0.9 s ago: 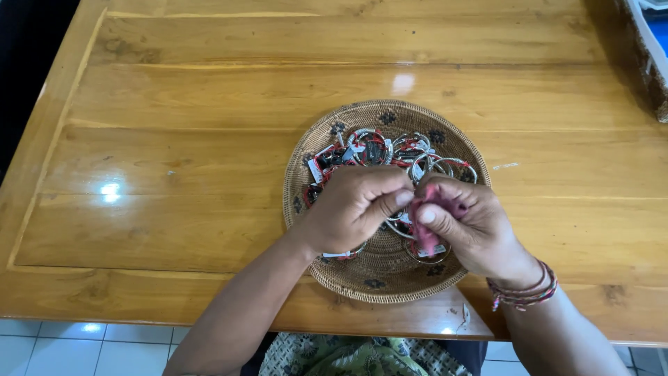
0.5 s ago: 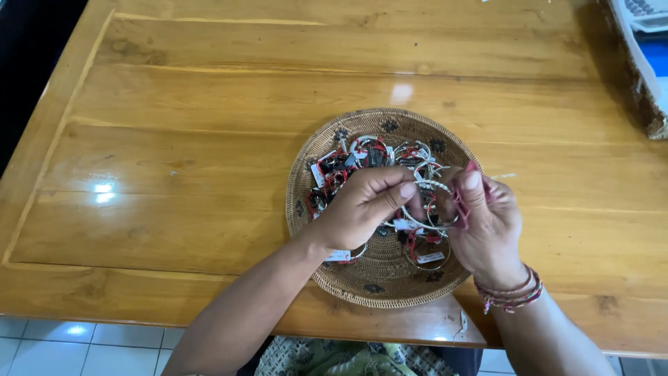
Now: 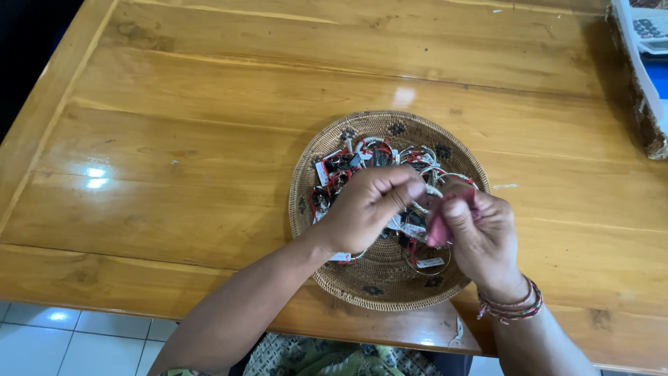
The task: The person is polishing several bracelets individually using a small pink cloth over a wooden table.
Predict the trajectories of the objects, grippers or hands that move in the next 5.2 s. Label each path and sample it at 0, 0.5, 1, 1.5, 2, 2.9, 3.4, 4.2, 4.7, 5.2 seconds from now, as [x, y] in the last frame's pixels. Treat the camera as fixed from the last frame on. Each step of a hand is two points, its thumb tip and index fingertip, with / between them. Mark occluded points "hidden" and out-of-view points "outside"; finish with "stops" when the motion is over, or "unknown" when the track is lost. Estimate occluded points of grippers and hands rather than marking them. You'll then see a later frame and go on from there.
small pink cloth: [445, 217] [440, 196] [433, 189] [429, 209] [437, 197] [426, 201] [424, 202] [431, 227] [430, 232] [432, 215]
silver bangle bracelet: [423, 212] [408, 206] [403, 204] [400, 200] [403, 203] [415, 222] [408, 204] [419, 211] [416, 215] [424, 221]
left hand: [421, 182]/[427, 206] [409, 180]/[410, 203] [411, 172]/[413, 198] [400, 165]/[406, 190] [405, 176]/[407, 199] [421, 198]/[432, 216] [406, 172]/[410, 198] [426, 191]/[420, 221] [415, 195]/[417, 214] [435, 198]/[428, 224]
right hand: [448, 196]/[436, 225] [441, 209]/[427, 203] [431, 199]/[415, 204] [448, 208]/[432, 231] [432, 197]/[422, 209] [430, 199]/[426, 192] [425, 195]/[421, 198] [442, 214]/[428, 242] [443, 222]/[436, 255] [439, 207]/[429, 226]

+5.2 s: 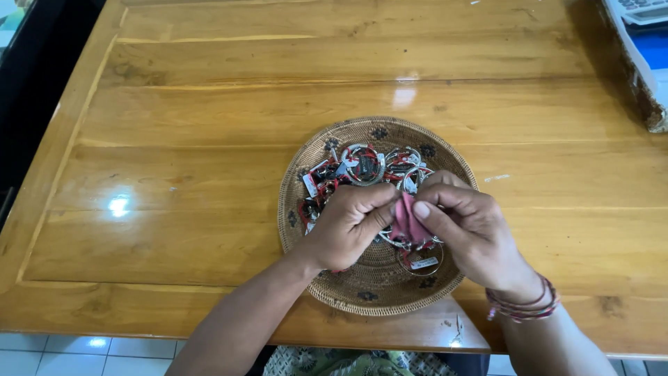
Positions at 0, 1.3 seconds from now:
small pink cloth: [409, 220] [398, 212]
silver bangle bracelet: [402, 228] [387, 209]
left hand: [409, 204]/[405, 230] [375, 177]/[385, 206]

